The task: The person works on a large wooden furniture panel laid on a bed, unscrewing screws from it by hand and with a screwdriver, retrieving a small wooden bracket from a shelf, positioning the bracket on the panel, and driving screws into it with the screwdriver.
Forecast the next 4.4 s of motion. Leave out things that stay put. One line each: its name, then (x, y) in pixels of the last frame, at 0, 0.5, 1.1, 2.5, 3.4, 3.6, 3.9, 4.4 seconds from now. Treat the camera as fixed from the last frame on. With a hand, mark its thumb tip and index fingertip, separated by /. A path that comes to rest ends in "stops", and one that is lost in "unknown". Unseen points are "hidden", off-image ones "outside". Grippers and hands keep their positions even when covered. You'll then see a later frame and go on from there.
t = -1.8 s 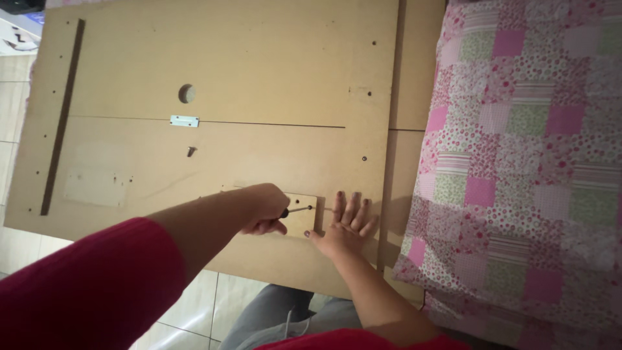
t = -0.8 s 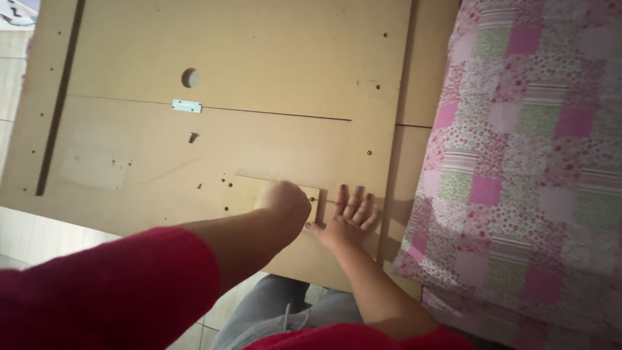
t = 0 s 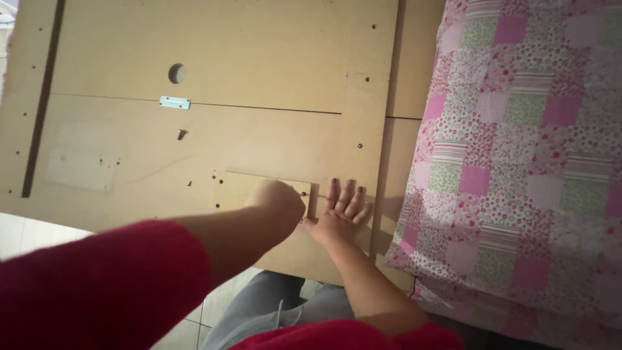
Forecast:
black-handled screwdriver: (298, 195) (291, 195) (288, 188) (178, 235) (246, 215) (240, 222) stops
small dark screw: (190, 183) (190, 183) (190, 183) (204, 177) (314, 215) stops
left hand: (287, 224)/(280, 221) (272, 210)/(274, 207) (262, 215)/(266, 209) (172, 253)/(177, 244) (240, 238)/(245, 227) (235, 244)/(239, 233) stops
right hand: (304, 221)/(338, 179) (301, 220)/(338, 179) (304, 219)/(341, 176) (220, 176)/(223, 173) (314, 211)/(314, 207) (312, 207)/(315, 204) (314, 209)/(318, 208) (315, 210)/(319, 208)

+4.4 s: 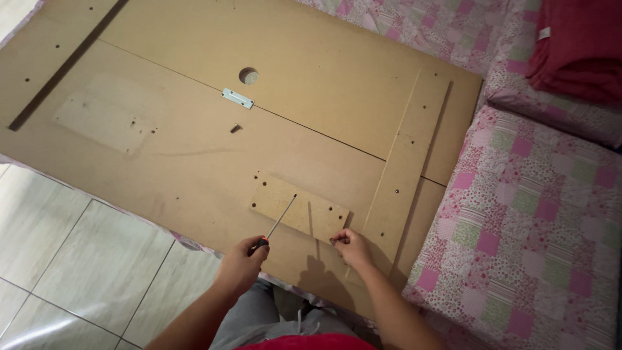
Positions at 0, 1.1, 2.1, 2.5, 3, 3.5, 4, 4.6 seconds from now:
black-handled screwdriver: (272, 230) (296, 242) (328, 240) (341, 244) (352, 239) (362, 234) (363, 242) (357, 252)
left hand: (266, 247)/(263, 239) (281, 258)/(279, 244) (316, 245)/(317, 236) (328, 243)/(339, 226) (334, 246)/(338, 229) (385, 205)/(365, 173) (316, 220)/(302, 178) (322, 233)/(308, 183)
right hand: (327, 237)/(330, 236) (324, 233)/(334, 233) (324, 244)/(325, 233) (324, 246)/(326, 234) (328, 246)/(335, 233) (351, 236)/(348, 218) (376, 249)/(388, 241) (369, 275)/(378, 258)

